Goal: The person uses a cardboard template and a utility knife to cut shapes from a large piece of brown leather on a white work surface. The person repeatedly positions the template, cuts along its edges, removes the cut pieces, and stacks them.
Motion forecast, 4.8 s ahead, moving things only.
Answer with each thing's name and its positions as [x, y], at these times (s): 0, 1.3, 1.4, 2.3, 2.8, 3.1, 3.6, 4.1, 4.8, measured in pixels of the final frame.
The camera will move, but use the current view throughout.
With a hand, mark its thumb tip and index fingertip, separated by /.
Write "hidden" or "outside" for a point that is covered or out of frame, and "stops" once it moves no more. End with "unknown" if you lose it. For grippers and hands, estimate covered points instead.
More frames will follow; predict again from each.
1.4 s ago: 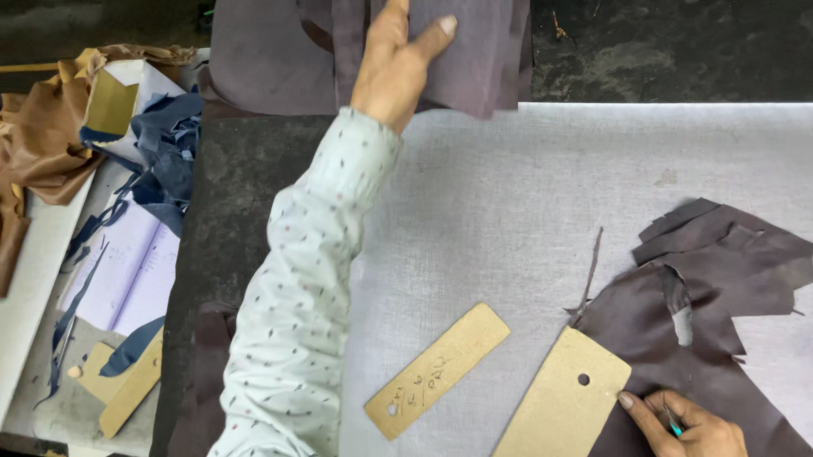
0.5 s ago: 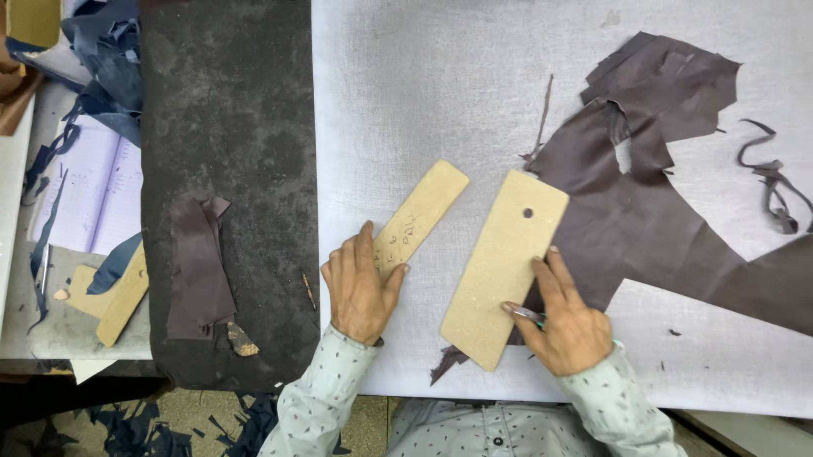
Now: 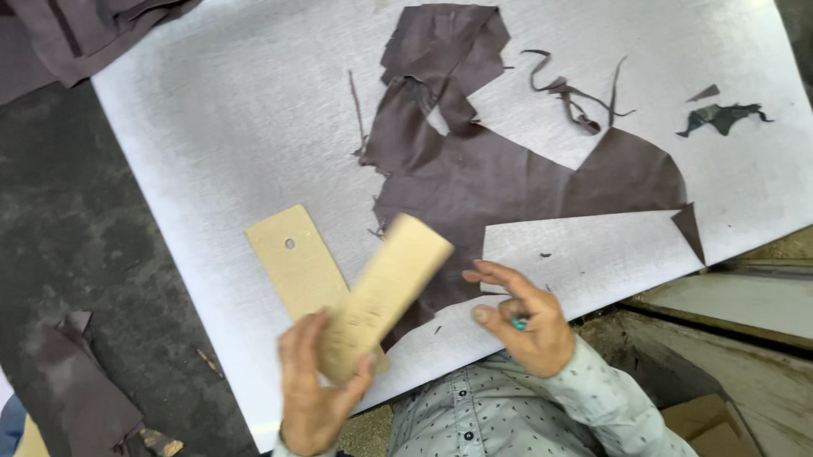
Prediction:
narrow cardboard template with handwriting: [381, 298] [577, 192] [586, 191] [603, 189] [597, 190] [587, 194] [596, 198] stops
teal utility knife: [518, 322] [675, 238] [682, 237] [704, 236] [768, 199] [679, 169] [606, 171] outside [701, 248]
left hand: [366, 357]/[320, 314] [527, 217]/[518, 197] [539, 217]/[530, 197] [552, 216]/[545, 196] [658, 271]/[630, 199] [662, 281]/[622, 206] [656, 286]/[624, 213] [667, 266]/[636, 193] [662, 264]/[651, 186]
right hand: [482, 314]/[482, 270] [663, 238]/[663, 194] [671, 239]/[672, 192] [694, 238]/[704, 188] [751, 195]/[762, 184] [619, 174]/[615, 156] [557, 180]/[544, 162] [759, 173]/[751, 158] [707, 243]/[703, 226]

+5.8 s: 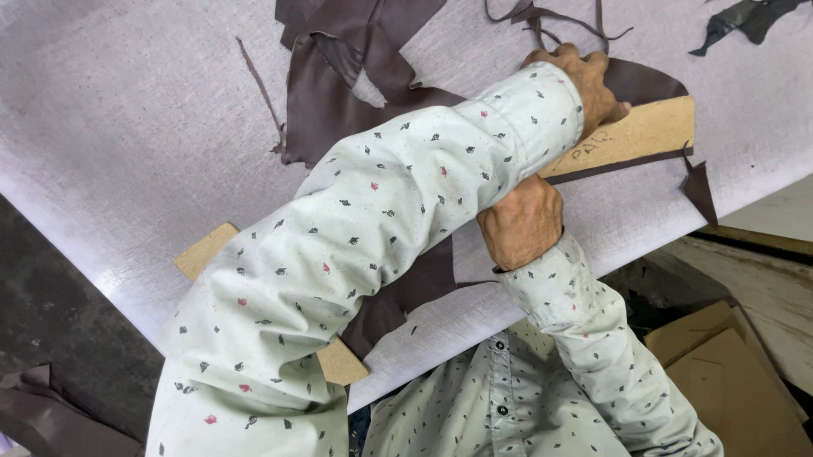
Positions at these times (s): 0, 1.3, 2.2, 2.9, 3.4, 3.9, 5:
narrow cardboard template with handwriting: [597, 141] [561, 212] stops
teal utility knife: hidden [776, 125] hidden [463, 211] [359, 250] stops
stack of brown leather strips: [57, 419] [57, 419] [57, 419] [79, 415] [92, 445] [280, 320] [262, 334]
rectangular brown leather strip: hidden [591, 146] [437, 319] [66, 436] hidden hidden hidden
left hand: [556, 149]/[605, 115] [508, 216]/[459, 167] [429, 387]/[422, 350] [79, 417]/[38, 444] [75, 440]/[50, 432] [258, 405]/[222, 360] [266, 357]/[252, 326]
right hand: [493, 197]/[495, 185] [712, 123]/[728, 121] unknown

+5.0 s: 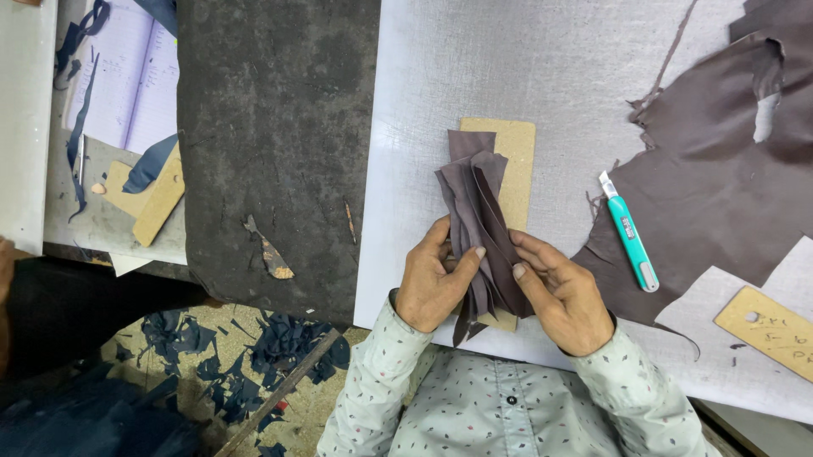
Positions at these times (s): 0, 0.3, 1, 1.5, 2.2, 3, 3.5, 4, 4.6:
narrow cardboard template with handwriting: [777, 333] [777, 333] [777, 333] [777, 333] [777, 333] [777, 333] [777, 333] [777, 333] [793, 352]
teal utility knife: [629, 232] [629, 232] [629, 232] [629, 232] [629, 232] [629, 232] [629, 232] [629, 232] [630, 250]
stack of brown leather strips: [480, 231] [479, 233] [493, 230] [494, 232] [493, 234] [482, 273] [474, 250] [347, 168] [357, 171]
left hand: [479, 252]/[469, 218] [480, 254]/[471, 218] [491, 275]/[477, 214] [485, 271]/[473, 216] [466, 272]/[474, 222] [472, 270]/[456, 220] [469, 277]/[454, 226] [343, 207]/[307, 161] [617, 252]/[648, 234]
right hand: [519, 272]/[511, 236] [517, 272]/[513, 238] [515, 279]/[531, 232] [518, 275]/[528, 234] [504, 286]/[524, 235] [510, 290]/[505, 247] [491, 266]/[493, 228] [754, 305]/[777, 276] [812, 397]/outside

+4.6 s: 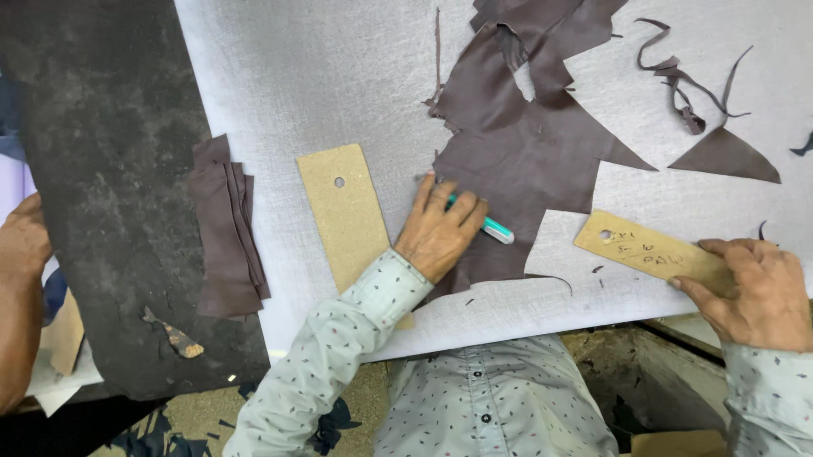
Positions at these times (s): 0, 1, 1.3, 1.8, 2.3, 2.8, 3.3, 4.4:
narrow cardboard template with handwriting: [658, 255] [570, 226] [531, 183] [532, 177] [531, 173] [535, 183] [538, 185] [542, 182]
teal utility knife: [473, 216] [346, 210] stops
left hand: [465, 221]/[482, 197] [512, 253]/[495, 208] [469, 227]/[440, 193] [478, 231]/[457, 204] [478, 232]/[461, 209] [493, 243]/[474, 222] [501, 247]/[482, 229] [476, 302]/[453, 284]
right hand: [683, 287]/[709, 250] [612, 203]/[601, 184] [637, 154]/[629, 127] [642, 184]/[620, 187] [645, 182]/[625, 186] [640, 183]/[625, 189] [640, 183]/[625, 189] [580, 186]/[567, 174]

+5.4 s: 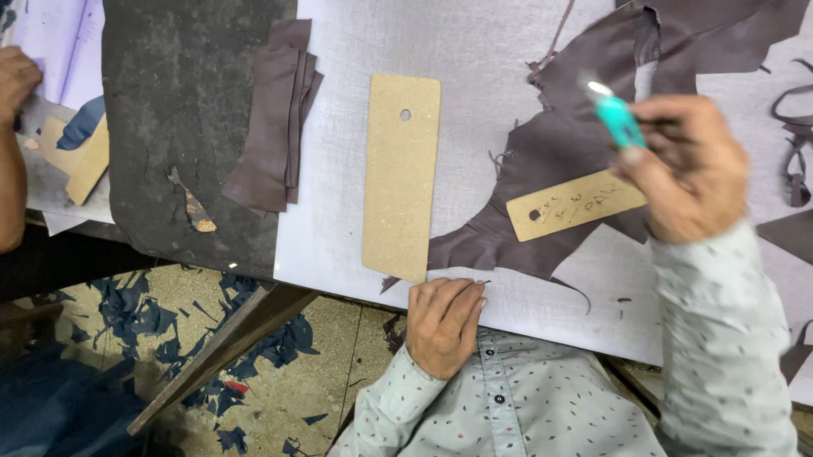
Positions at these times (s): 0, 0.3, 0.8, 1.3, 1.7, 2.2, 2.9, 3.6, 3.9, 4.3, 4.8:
narrow cardboard template with handwriting: [592, 199] [614, 190] [614, 192] [613, 195] [606, 197] [606, 193] [615, 184] [616, 182] [608, 187] [598, 176] [595, 176]
teal utility knife: [622, 127] [648, 282] [525, 238] [521, 246] [534, 280] [613, 253] [624, 225] [773, 223] [727, 225] [719, 223] [719, 220]
left hand: [481, 298]/[480, 281] [497, 226]/[517, 214] [576, 198]/[633, 195] [565, 205]/[638, 195] [558, 210]/[632, 192] [563, 217]/[649, 182] [555, 220]/[638, 176] [561, 214]/[609, 168] [623, 293]/[596, 218] [626, 286]/[580, 205] [627, 286]/[581, 204]
right hand: [616, 147]/[625, 126] [638, 269]/[644, 249] [523, 244]/[531, 218] [517, 257]/[515, 214] [536, 296]/[542, 266] [573, 257]/[569, 238] [584, 242]/[577, 232] [759, 219]/[778, 204] [702, 220]/[727, 186] [691, 219]/[708, 169] [692, 219]/[710, 166]

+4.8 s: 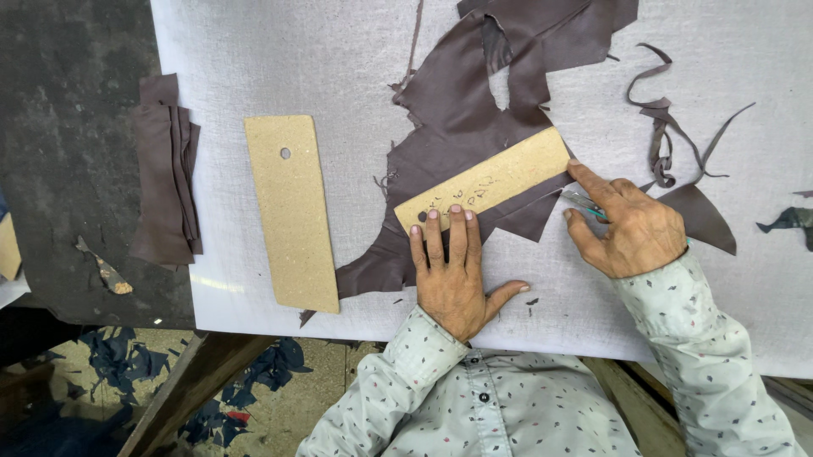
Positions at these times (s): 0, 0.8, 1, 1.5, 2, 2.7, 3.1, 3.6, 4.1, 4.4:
narrow cardboard template with handwriting: [483, 183] [489, 181] [494, 181] [492, 186] [486, 177] [480, 186] [479, 180] [479, 180] [445, 124] [446, 125]
teal utility knife: [600, 212] [489, 190] [461, 185] [488, 171] [681, 168] [411, 238] [391, 222] [478, 307] [507, 304] [507, 300]
large irregular brown leather piece: [480, 127] [480, 127] [480, 127] [480, 127] [480, 127] [480, 127] [480, 127] [480, 127] [493, 48] [495, 48]
left hand: [527, 287]/[466, 215] [528, 287]/[466, 214] [531, 290]/[471, 221] [530, 289]/[473, 224] [503, 275]/[456, 212] [385, 247]/[371, 245] [382, 241]/[375, 235] [408, 245]/[381, 213] [459, 189]/[429, 156] [467, 210]/[450, 200]
right hand: [572, 215]/[577, 162] [529, 196]/[527, 181] [446, 208]/[423, 192] [449, 201]/[428, 184] [643, 157]/[645, 142] [411, 248]/[412, 227] [399, 239]/[398, 216] [463, 299]/[470, 282] [488, 288]/[506, 278] [487, 286]/[505, 276]

